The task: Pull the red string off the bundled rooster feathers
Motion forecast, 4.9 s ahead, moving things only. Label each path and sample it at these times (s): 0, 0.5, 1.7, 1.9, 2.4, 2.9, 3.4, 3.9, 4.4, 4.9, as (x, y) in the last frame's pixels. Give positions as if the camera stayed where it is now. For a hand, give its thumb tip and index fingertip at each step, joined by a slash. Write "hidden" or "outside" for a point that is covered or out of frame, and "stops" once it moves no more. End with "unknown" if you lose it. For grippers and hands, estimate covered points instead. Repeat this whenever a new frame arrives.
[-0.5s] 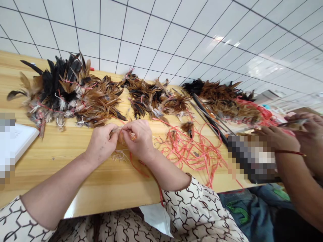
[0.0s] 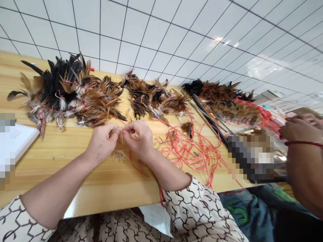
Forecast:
light brown feather bundle: (120, 143) (118, 145) (117, 145) (115, 143) (118, 142) (116, 140) (116, 140) (119, 139) (114, 140) (119, 143)
short red string: (121, 130) (117, 132) (118, 131) (120, 128) (120, 128) (122, 125) (123, 125) (122, 129) (126, 125) (121, 127)
right hand: (126, 129)/(124, 134) (123, 130)/(122, 137) (123, 128)/(122, 135) (122, 126)/(125, 129) (122, 128)/(121, 131) (123, 126)/(126, 124) (125, 125)/(127, 128) (124, 124)/(128, 127) (128, 120)/(132, 122) (122, 128)/(121, 131)

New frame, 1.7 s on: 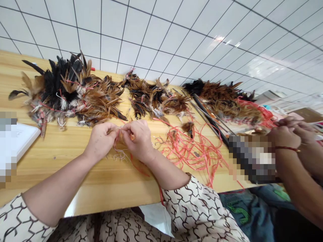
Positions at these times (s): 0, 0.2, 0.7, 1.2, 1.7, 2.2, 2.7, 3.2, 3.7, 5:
short red string: (119, 131) (121, 128) (121, 128) (123, 125) (124, 125) (123, 128) (127, 125) (122, 126) (124, 124) (122, 126)
left hand: (118, 131)/(120, 137) (119, 128)/(119, 135) (117, 130)/(118, 137) (117, 128)/(118, 133) (119, 129)/(119, 135) (119, 131)/(119, 139) (121, 129)/(119, 135) (120, 130)/(120, 135) (120, 131)/(121, 135) (122, 128)/(121, 130)
right hand: (123, 128)/(123, 135) (123, 126)/(126, 129) (122, 128)/(122, 130) (124, 126)/(127, 124) (126, 125)/(128, 128) (125, 123)/(129, 127) (129, 120)/(133, 122) (122, 128)/(121, 131) (124, 128)/(123, 132) (123, 128)/(125, 132)

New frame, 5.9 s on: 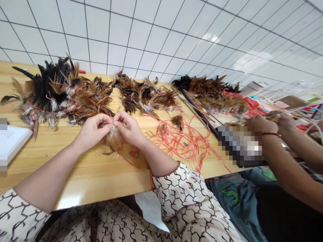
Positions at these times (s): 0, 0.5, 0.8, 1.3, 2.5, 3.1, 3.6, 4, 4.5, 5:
light brown feather bundle: (114, 138) (126, 130) (122, 132) (120, 128) (113, 134) (112, 134) (113, 133) (113, 131) (112, 129) (110, 109)
short red string: (113, 123) (122, 114) (118, 118) (119, 115) (115, 117) (118, 119) (123, 125) (124, 126) hidden hidden
left hand: (114, 125)/(112, 124) (127, 118)/(118, 117) (123, 119)/(115, 117) (120, 117)/(115, 115) (115, 116)/(113, 116) (123, 121)/(116, 116) (126, 124)/(119, 120) (126, 123)/(118, 121) (123, 124)/(118, 122) (117, 115)/(108, 107)
right hand: (113, 121)/(115, 123) (121, 112)/(125, 113) (116, 116)/(120, 116) (118, 112)/(122, 116) (116, 119)/(117, 120) (116, 117)/(120, 117) (121, 111)/(127, 112) (124, 111)/(129, 112) (115, 122)/(119, 123) (117, 116)/(124, 120)

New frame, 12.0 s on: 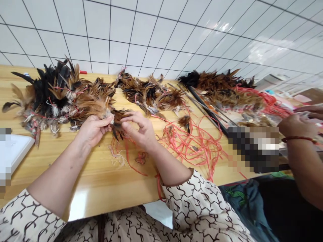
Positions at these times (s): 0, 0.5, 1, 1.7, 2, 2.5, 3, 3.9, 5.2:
light brown feather bundle: (98, 110) (105, 113) (104, 111) (105, 113) (105, 113) (104, 113) (102, 113) (99, 112) (97, 116)
dark brown and black feather bundle: (119, 123) (124, 129) (125, 109) (121, 111) (121, 112) (119, 113) (116, 111) (115, 112) (107, 115)
left hand: (118, 118)/(112, 116) (122, 128)/(116, 124) (122, 121)/(115, 127) (123, 128)/(114, 134) (127, 128)/(114, 135) (124, 125)/(116, 130) (122, 124)/(114, 129) (124, 125)/(114, 129) (123, 126)/(113, 124)
right hand: (123, 122)/(120, 123) (124, 120)/(123, 124) (121, 120)/(122, 127) (116, 126)/(121, 135) (116, 127)/(123, 135) (115, 129)/(122, 138) (116, 129)/(123, 137) (115, 129)/(121, 130) (118, 128)/(119, 128)

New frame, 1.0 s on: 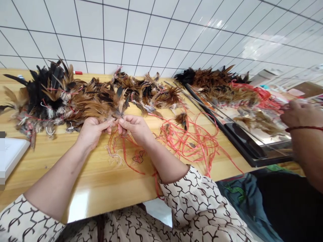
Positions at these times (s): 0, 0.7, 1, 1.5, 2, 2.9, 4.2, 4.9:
light brown feather bundle: (99, 111) (100, 113) (100, 113) (100, 113) (97, 113) (94, 112) (93, 116) (93, 111)
dark brown and black feather bundle: (119, 108) (115, 110) (115, 111) (113, 112) (110, 111) (108, 111) (101, 114) (102, 111)
left hand: (118, 120)/(111, 127) (119, 127)/(110, 133) (123, 127)/(110, 134) (119, 125)/(112, 129) (118, 123)/(110, 129) (119, 124)/(110, 129) (118, 125)/(109, 124) (121, 125)/(114, 122)
right hand: (116, 119)/(118, 127) (112, 125)/(118, 134) (111, 127)/(119, 134) (110, 128)/(118, 137) (112, 129)/(120, 137) (111, 129)/(117, 129) (114, 128)/(115, 128) (115, 130)/(120, 134)

